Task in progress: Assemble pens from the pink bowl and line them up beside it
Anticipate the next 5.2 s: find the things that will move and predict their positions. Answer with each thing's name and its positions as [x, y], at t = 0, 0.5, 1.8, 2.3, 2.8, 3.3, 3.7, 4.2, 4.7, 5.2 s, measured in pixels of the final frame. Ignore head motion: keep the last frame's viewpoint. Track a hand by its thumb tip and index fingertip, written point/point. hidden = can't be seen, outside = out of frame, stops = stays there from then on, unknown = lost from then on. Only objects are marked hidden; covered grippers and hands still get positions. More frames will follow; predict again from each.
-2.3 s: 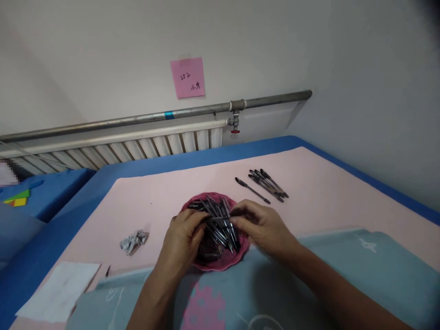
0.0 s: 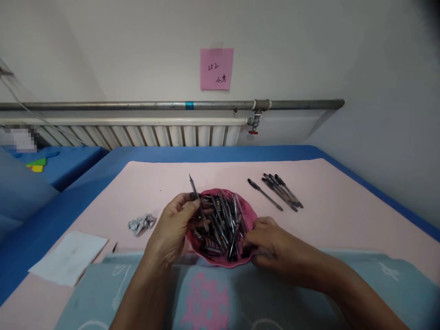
clear pen barrel: [199, 204] [212, 207] [213, 204] [217, 206] [219, 207] [218, 208] [218, 206] [218, 210] [192, 203] [181, 204]
black ink refill: [190, 179] [195, 182] [193, 183] [198, 183] [201, 185] [202, 185] [201, 184] [203, 186] [188, 176] [183, 173]
left hand: [203, 198]/[202, 198] [212, 201]/[211, 200] [212, 199]/[209, 199] [218, 201]/[215, 198] [220, 202]/[217, 200] [221, 203]/[218, 201] [221, 203]/[217, 201] [221, 204]/[219, 203] [198, 194]/[195, 192] [184, 191]/[188, 190]
right hand: [264, 254]/[246, 259] [253, 228]/[253, 225] [237, 232]/[233, 222] [240, 230]/[241, 227] [236, 239]/[234, 225] [238, 234]/[230, 225] [238, 237]/[230, 223] [237, 238]/[231, 231] [248, 219]/[242, 217] [256, 212]/[248, 212]

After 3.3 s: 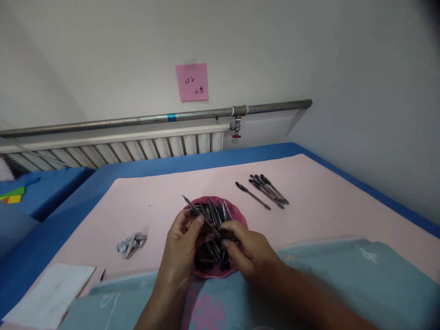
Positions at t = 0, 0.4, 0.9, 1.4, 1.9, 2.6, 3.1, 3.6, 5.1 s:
clear pen barrel: [203, 218] [202, 217] [203, 221] [176, 217] [165, 220] [166, 220] [174, 221] [199, 225] [206, 231]
black ink refill: [185, 198] [184, 197] [186, 199] [170, 190] [165, 189] [165, 190] [177, 192] [207, 206] hidden
black pen grip sleeve: hidden hidden hidden hidden hidden hidden hidden [227, 199] [216, 215]
left hand: [204, 213]/[202, 212] [204, 213]/[202, 211] [204, 214]/[204, 213] [181, 208]/[179, 205] [166, 206]/[172, 205] [167, 203]/[172, 204] [179, 205]/[181, 209] [204, 218]/[207, 222] [216, 228]/[215, 213]
right hand: [225, 242]/[217, 234] [225, 245]/[216, 232] [224, 246]/[219, 240] [232, 225]/[228, 224] [240, 217]/[233, 217] [228, 215]/[220, 211] [225, 215]/[218, 211] [229, 198]/[229, 195] [217, 219]/[217, 209]

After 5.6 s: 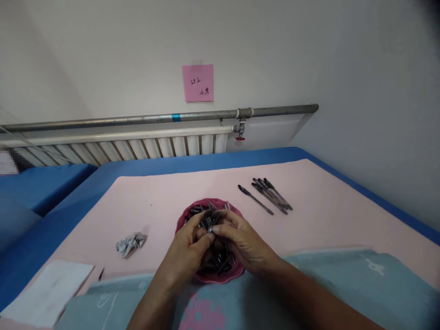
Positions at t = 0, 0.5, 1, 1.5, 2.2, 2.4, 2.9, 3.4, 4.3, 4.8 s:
clear pen barrel: [208, 235] [207, 233] [208, 235] [202, 229] [168, 217] [170, 217] [169, 218] [167, 216] [173, 217] [176, 218]
black pen grip sleeve: [214, 225] [214, 220] [214, 222] [207, 218] [173, 199] [173, 199] [173, 199] [171, 199] [178, 200] [180, 200]
left hand: [217, 230]/[213, 211] [217, 230]/[214, 213] [218, 231]/[214, 213] [208, 222]/[210, 221] [175, 206]/[175, 212] [174, 205]/[175, 211] [174, 206]/[176, 212] [173, 206]/[173, 211] [179, 208]/[180, 215] [182, 208]/[183, 214]
right hand: [215, 225]/[214, 215] [219, 216]/[217, 216] [219, 218]/[217, 219] [236, 208]/[234, 207] [227, 246]/[210, 248] [218, 253]/[203, 251] [223, 246]/[210, 240] [223, 244]/[213, 241] [205, 249]/[202, 236] [210, 228]/[203, 227]

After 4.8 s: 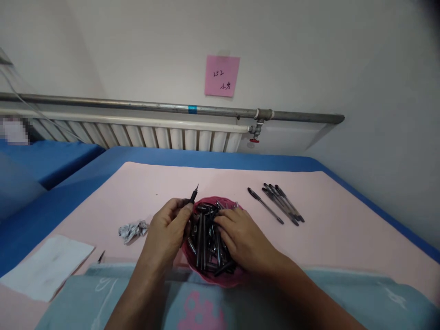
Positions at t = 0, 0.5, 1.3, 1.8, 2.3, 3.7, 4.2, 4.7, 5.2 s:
clear pen barrel: [187, 212] [189, 210] [191, 212] [193, 214] [197, 213] [199, 223] [204, 220] [209, 219] [208, 217]
black pen grip sleeve: [194, 194] [196, 196] [198, 198] [201, 200] [204, 202] [208, 216] [212, 213] [216, 212] [215, 209]
left hand: [195, 202]/[195, 209] [197, 205]/[197, 210] [198, 207]/[199, 212] [199, 209]/[202, 212] [203, 209]/[204, 216] [206, 222]/[209, 226] [210, 220]/[215, 218] [217, 217]/[217, 220] [216, 215]/[216, 221]
right hand: [219, 228]/[211, 226] [222, 228]/[216, 233] [218, 223]/[213, 227] [209, 220]/[209, 224] [207, 221]/[206, 224] [224, 209]/[216, 207] [222, 206]/[221, 198] [223, 203]/[221, 196] [222, 202]/[221, 203]

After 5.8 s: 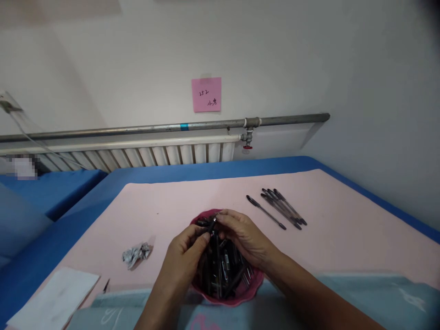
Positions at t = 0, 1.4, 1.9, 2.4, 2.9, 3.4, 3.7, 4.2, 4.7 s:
clear pen barrel: [205, 236] [188, 261] [176, 247] [172, 251] [184, 257] [189, 258] [210, 257] [221, 268] [222, 275]
black pen grip sleeve: [211, 226] [205, 224] [182, 212] [186, 214] [197, 219] [200, 221] [213, 231] [222, 243] [224, 250]
silver pen tip cone: [214, 220] [209, 214] [185, 201] [189, 204] [200, 209] [204, 211] [219, 224] [228, 239] hidden
black pen cap: hidden hidden hidden hidden hidden hidden [239, 229] [241, 235] [238, 240]
left hand: [211, 231]/[212, 236] [204, 228]/[204, 231] [185, 221]/[183, 222] [188, 222]/[186, 223] [198, 227]/[195, 229] [201, 228]/[200, 229] [211, 239]/[211, 238] [217, 250]/[219, 249] [218, 256]/[224, 252]
right hand: [216, 218]/[215, 219] [229, 213]/[226, 214] [243, 230]/[237, 231] [235, 271]/[222, 264] [232, 274]/[224, 271] [231, 266]/[220, 261] [241, 235]/[231, 226] [242, 238]/[234, 234] [237, 241]/[236, 229]

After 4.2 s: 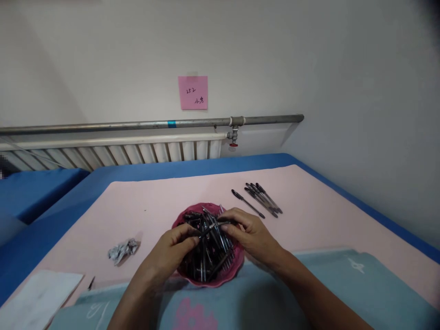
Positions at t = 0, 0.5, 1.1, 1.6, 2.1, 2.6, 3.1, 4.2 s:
clear pen barrel: [195, 239] [197, 245] [207, 230] [252, 200] stops
black pen cap: [223, 222] [220, 226] [218, 218] [253, 181] [245, 194] stops
clear pen barrel: hidden hidden hidden hidden hidden hidden [192, 223] [182, 219]
left hand: [201, 237]/[203, 236] [202, 243]/[207, 238] [203, 233]/[207, 221] [196, 223]/[199, 220] [218, 253]/[219, 255] [217, 249]/[216, 256] [194, 225]/[196, 230] [185, 220]/[187, 228]
right hand: [224, 225]/[217, 222] [219, 228]/[219, 218] [210, 238]/[208, 224] [252, 195]/[248, 191] [259, 198]/[255, 194] [246, 201]/[241, 199] [222, 232]/[221, 224] [217, 229]/[217, 231]

